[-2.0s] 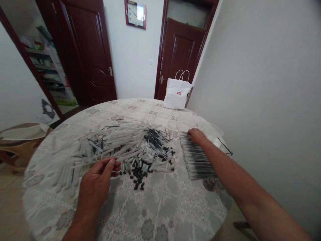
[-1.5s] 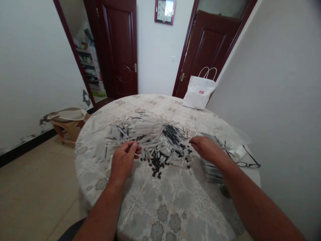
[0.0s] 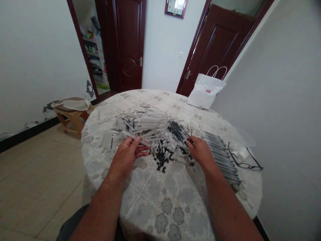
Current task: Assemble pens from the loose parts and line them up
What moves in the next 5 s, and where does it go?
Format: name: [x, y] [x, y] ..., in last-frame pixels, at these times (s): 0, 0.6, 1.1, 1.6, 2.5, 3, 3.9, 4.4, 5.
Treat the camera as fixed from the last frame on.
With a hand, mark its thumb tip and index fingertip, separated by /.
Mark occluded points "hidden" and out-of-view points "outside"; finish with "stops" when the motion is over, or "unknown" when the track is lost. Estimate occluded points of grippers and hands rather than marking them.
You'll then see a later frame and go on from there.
translucent pen barrel: [136, 139] [137, 138] [131, 139] [133, 140] [150, 149] [132, 139] [135, 140] [136, 141] [137, 142]
left hand: [142, 137]/[142, 141] [146, 140]/[145, 141] [141, 138]/[139, 141] [142, 139]/[141, 141] [155, 151]/[155, 151] [141, 139]/[141, 141] [144, 140]/[142, 142] [144, 140]/[143, 142] [146, 142]/[145, 142]

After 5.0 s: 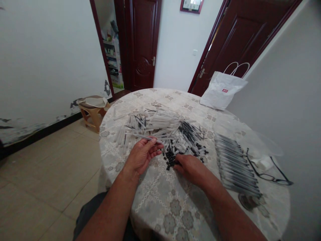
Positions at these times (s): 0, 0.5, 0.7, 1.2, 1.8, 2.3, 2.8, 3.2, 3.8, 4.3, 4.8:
translucent pen barrel: [149, 139] [158, 143] stops
small black pen end plug: [175, 159] [173, 149] stops
left hand: [157, 140]/[156, 140] [164, 145]/[162, 143] [165, 146]/[163, 143] [166, 146]/[164, 143] [165, 146]/[164, 144] [166, 146]/[164, 144] [167, 147]/[165, 145] [168, 147]/[166, 145] [166, 146]/[164, 144] [166, 147]/[165, 144] [167, 147]/[166, 145]
right hand: [177, 166]/[178, 165] [174, 151]/[174, 148] [174, 152]/[174, 147] [173, 151]/[173, 148] [172, 152]/[173, 149] [172, 153]/[172, 151] [174, 154]/[171, 152] [174, 154]/[172, 150] stops

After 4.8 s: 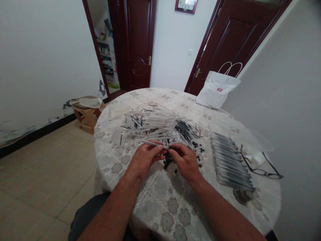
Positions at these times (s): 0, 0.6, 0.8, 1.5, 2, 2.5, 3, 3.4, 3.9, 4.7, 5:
translucent pen barrel: [155, 145] [156, 146] [158, 146] [156, 146] [156, 146] [156, 146] [156, 145] [186, 133] [190, 130] [193, 130] [179, 135]
left hand: [164, 146]/[163, 145] [164, 147]/[163, 146] [165, 148]/[164, 147] [165, 148]/[164, 147] [165, 147]/[163, 146] [164, 146]/[163, 147] [167, 148]/[166, 149] [167, 151]/[166, 152] [174, 159]/[177, 156] [180, 151]/[180, 149] [160, 136]/[162, 134]
right hand: [171, 151]/[169, 149] [171, 152]/[170, 151] [173, 151]/[172, 160] [172, 152]/[172, 159] [171, 153]/[170, 157] [173, 152]/[171, 158] [170, 154]/[169, 154] [191, 140]/[189, 140] [196, 139]/[195, 138] [201, 137]/[198, 136] [194, 140]/[189, 138]

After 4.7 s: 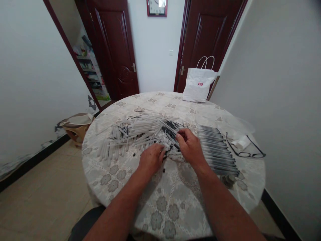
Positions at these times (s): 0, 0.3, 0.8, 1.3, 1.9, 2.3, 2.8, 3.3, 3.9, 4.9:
translucent pen barrel: [171, 129] [158, 137] [149, 146] [141, 149] [138, 151] [139, 150] [150, 156] [206, 126] [205, 126] hidden
clear pen cap: hidden [138, 140] [128, 145] [127, 144] hidden hidden hidden hidden hidden hidden
left hand: [164, 151]/[166, 149] [140, 142]/[143, 139] [129, 145]/[130, 142] [127, 143]/[130, 140] [128, 143]/[130, 140] [129, 141]/[129, 139] [147, 154]/[148, 149] [140, 146]/[141, 145] [137, 145]/[137, 144] [133, 144]/[135, 144]
right hand: [178, 135]/[177, 134] [172, 139]/[169, 138] [163, 148]/[161, 146] [153, 158]/[150, 153] [147, 158]/[147, 158] [147, 156]/[147, 157] [154, 161]/[153, 161] [209, 131]/[205, 131] [209, 131]/[206, 131] [177, 142]/[179, 144]

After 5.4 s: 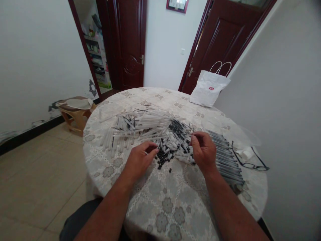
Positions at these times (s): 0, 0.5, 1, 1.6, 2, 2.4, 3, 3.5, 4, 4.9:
thin black ink refill: [185, 134] [180, 139] [178, 137] [172, 141] [171, 143] [172, 143] [167, 145] [167, 140] [166, 143] hidden
translucent pen barrel: hidden hidden hidden hidden hidden hidden [132, 150] [141, 139] [140, 142] [155, 150]
left hand: [157, 150]/[158, 148] [160, 154]/[162, 151] [108, 144]/[106, 143] [112, 160]/[110, 163] [111, 162]/[106, 165] [110, 189]/[110, 194] [140, 152]/[134, 150] [150, 139]/[145, 139] [149, 141]/[144, 141] [161, 153]/[157, 151]
right hand: [194, 137]/[193, 136] [192, 139]/[191, 139] [191, 141]/[189, 138] [186, 146]/[185, 142] [184, 147]/[183, 143] [185, 147]/[183, 144] [183, 143]/[181, 143] [184, 141]/[183, 141] [183, 143]/[181, 143] [171, 159]/[171, 158]

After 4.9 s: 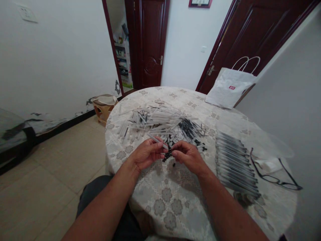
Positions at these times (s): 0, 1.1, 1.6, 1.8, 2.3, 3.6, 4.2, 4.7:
translucent pen barrel: [159, 142] [153, 141] [153, 142] [153, 142] [154, 143] [154, 145] [153, 144] [179, 128]
left hand: [163, 145]/[161, 143] [160, 143]/[159, 141] [161, 144]/[160, 142] [161, 145]/[161, 142] [163, 146]/[161, 144] [163, 148]/[162, 146] [163, 147]/[162, 147] [159, 140]/[159, 142]
right hand: [172, 152]/[173, 151] [168, 146]/[169, 144] [167, 147]/[168, 146] [167, 147]/[168, 145] [170, 146]/[168, 154] [170, 149]/[169, 155] [169, 149]/[169, 157] [188, 138]/[187, 140]

